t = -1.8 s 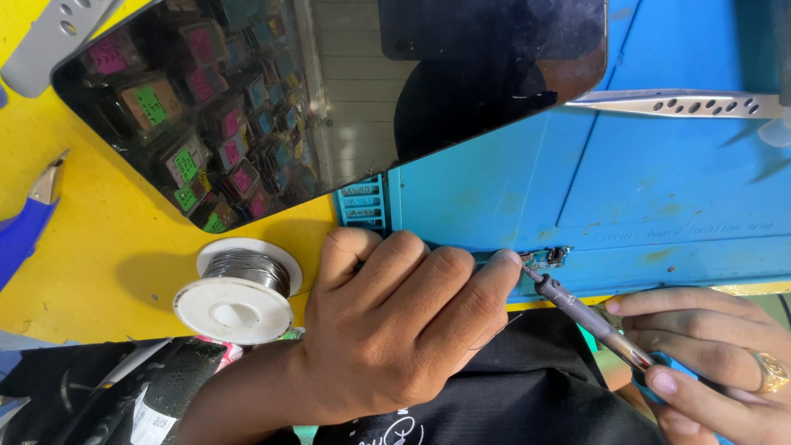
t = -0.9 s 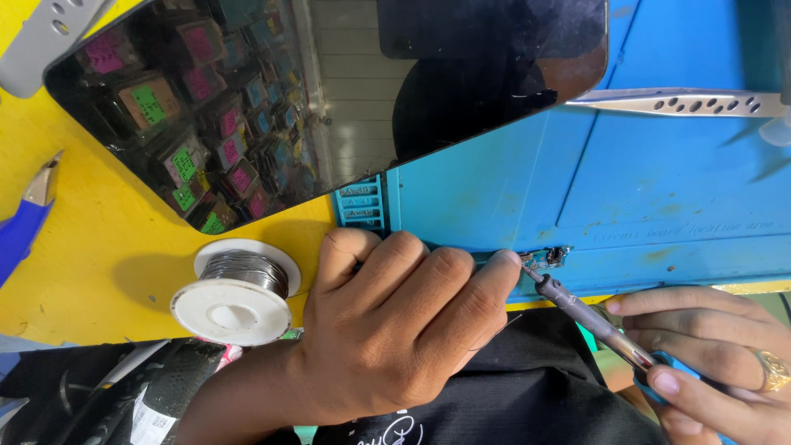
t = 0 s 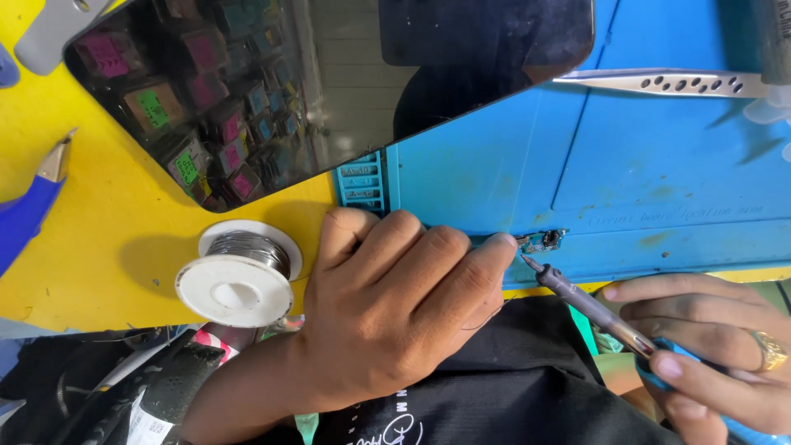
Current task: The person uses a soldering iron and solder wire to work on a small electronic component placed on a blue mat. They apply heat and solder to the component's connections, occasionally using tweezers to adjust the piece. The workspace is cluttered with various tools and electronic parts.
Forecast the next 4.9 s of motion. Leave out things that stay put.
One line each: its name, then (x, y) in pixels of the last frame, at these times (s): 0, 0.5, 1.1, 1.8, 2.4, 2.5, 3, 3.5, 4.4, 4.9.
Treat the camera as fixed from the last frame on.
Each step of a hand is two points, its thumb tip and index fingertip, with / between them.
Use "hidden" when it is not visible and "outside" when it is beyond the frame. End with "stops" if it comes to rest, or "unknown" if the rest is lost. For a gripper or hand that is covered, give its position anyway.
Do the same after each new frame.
blue-handled soldering iron: (651, 354) (642, 349) (645, 351) (645, 349) (654, 350) (654, 350) (652, 348) (674, 360) (677, 355) (647, 357)
right hand: (661, 360)/(635, 339) (668, 390)/(647, 356) (681, 393)/(652, 358) (670, 381)/(658, 361) (663, 356)/(633, 337) (662, 355)/(631, 337) (663, 355)/(637, 335) (689, 395)/(650, 370) (671, 380)/(637, 328) (644, 386)/(633, 372)

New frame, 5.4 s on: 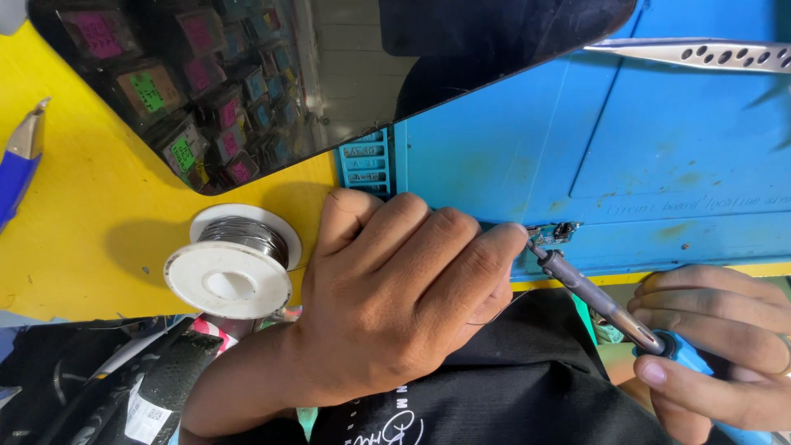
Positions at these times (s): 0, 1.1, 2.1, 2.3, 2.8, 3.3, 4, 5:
blue-handled soldering iron: (659, 347) (660, 348) (661, 345) (665, 348) (680, 352) outside outside outside
thin solder wire strand: (484, 323) (483, 321) (485, 321) (485, 320) (484, 321) hidden hidden outside
left hand: (504, 237)/(502, 240) (492, 237)/(503, 238) (489, 234)/(503, 236) (490, 239)/(502, 238) (497, 241)/(503, 236) (592, 321)/(587, 309) (646, 369)/(655, 392) (774, 361)/outside
right hand: (670, 391)/(647, 362) (668, 390)/(650, 364) (679, 404)/(649, 365) (671, 391)/(655, 363) (669, 372)/(648, 339) outside outside outside

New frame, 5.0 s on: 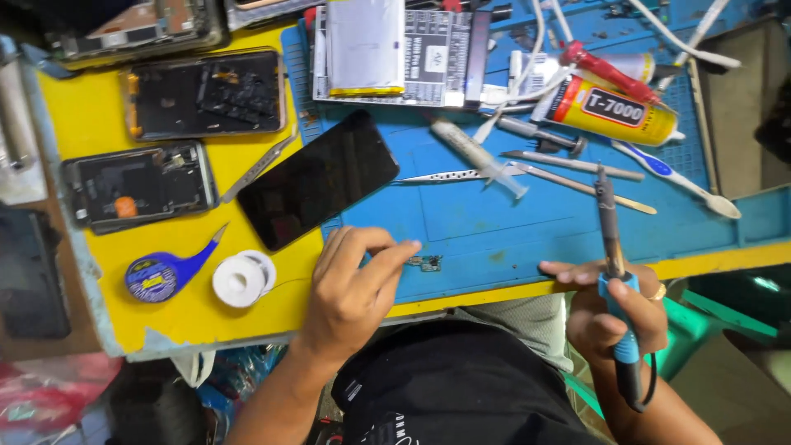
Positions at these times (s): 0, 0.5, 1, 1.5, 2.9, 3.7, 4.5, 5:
blue-handled soldering iron: (618, 287) (624, 285) (624, 286) (662, 305) (663, 301) (492, 316) (496, 316) (521, 334)
silver precision knife with curved blade: (577, 164) (577, 164) (577, 164) (578, 168) (421, 218) (304, 353) (404, 321) (405, 317)
thin solder wire strand: (294, 281) hidden hidden hidden hidden (315, 274) stops
left hand: (399, 242)/(410, 241) (387, 252)/(386, 247) (374, 253)/(356, 287) (527, 151)/(525, 171) (394, 235)/(389, 231) (328, 300)/(319, 293) (384, 285)/(373, 284) (376, 286)/(374, 287)
right hand: (614, 326)/(615, 284) (618, 322)/(616, 284) (628, 314)/(648, 278) (673, 343)/(693, 300) (663, 335)/(677, 296) (501, 331)/(495, 312) (511, 336)/(497, 313) (525, 331)/(513, 326)

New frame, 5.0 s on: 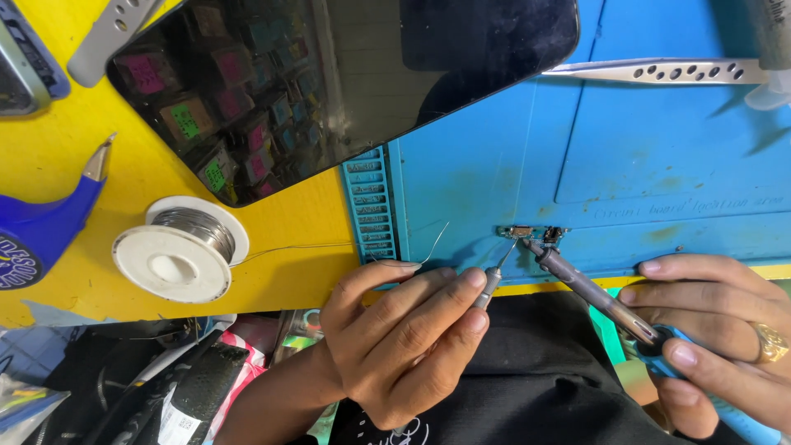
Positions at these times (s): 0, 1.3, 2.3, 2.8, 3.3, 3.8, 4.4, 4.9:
right hand: (675, 346)/(638, 321) (677, 350)/(635, 320) (677, 362)/(650, 327) (677, 355)/(640, 320) (676, 363)/(652, 327) (679, 366)/(652, 329) (673, 358)/(642, 322) (676, 357)/(643, 322)

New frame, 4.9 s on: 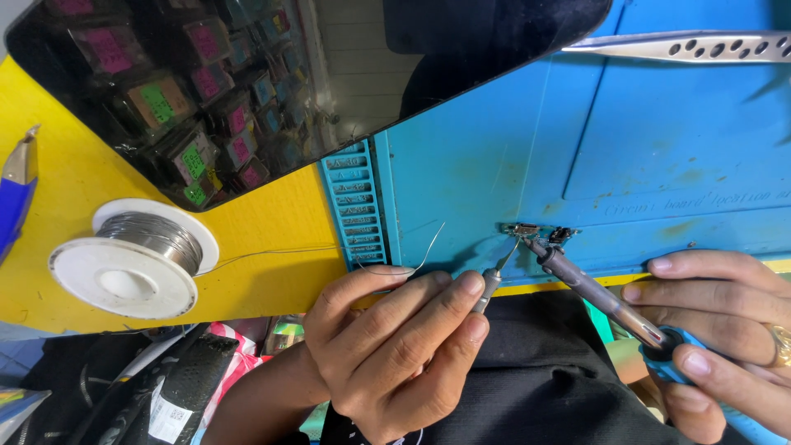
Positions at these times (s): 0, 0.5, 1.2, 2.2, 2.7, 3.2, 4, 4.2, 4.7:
right hand: (690, 361)/(653, 321) (705, 385)/(673, 345) (710, 393)/(687, 355) (710, 395)/(687, 361) (706, 388)/(678, 348) (707, 391)/(685, 356) (706, 389)/(686, 357) (698, 378)/(677, 341) (692, 361)/(654, 322)

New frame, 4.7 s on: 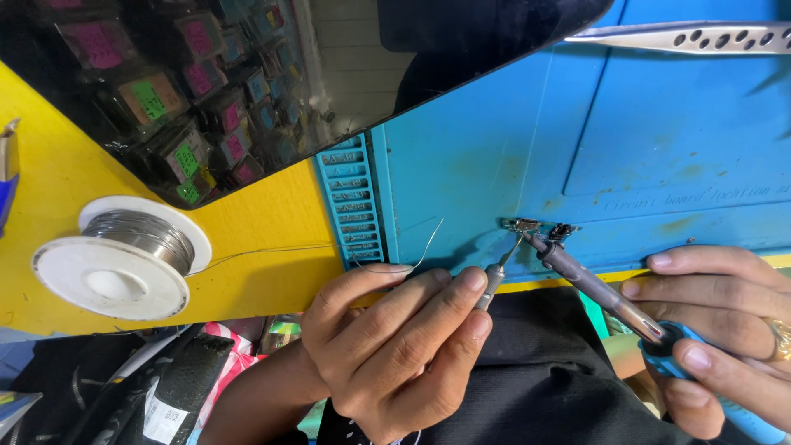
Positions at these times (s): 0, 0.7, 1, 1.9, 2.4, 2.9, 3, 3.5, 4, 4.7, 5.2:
blue-handled soldering iron: (662, 337) (715, 313) (748, 330) (697, 359) (673, 344) (670, 342) stops
silver precision knife with curved blade: (483, 298) outside outside (422, 292) (477, 263) (472, 256) (471, 254) (468, 251) stops
left hand: (481, 316)/(476, 319) outside outside (457, 283)/(468, 268) (462, 273)/(461, 260) (446, 273)/(455, 252) (447, 273)/(453, 250) (440, 267)/(448, 248) (445, 268)/(448, 249) (440, 270)/(447, 248) (445, 263)/(449, 251)
right hand: (690, 356)/(651, 318) (760, 359)/(708, 316) outside/(789, 327) (740, 409)/(720, 367) (693, 384)/(685, 349) (708, 401)/(693, 350) (722, 415)/(699, 355) (710, 406)/(697, 358) (717, 401)/(690, 350) (725, 408)/(693, 355) (727, 412)/(692, 357)

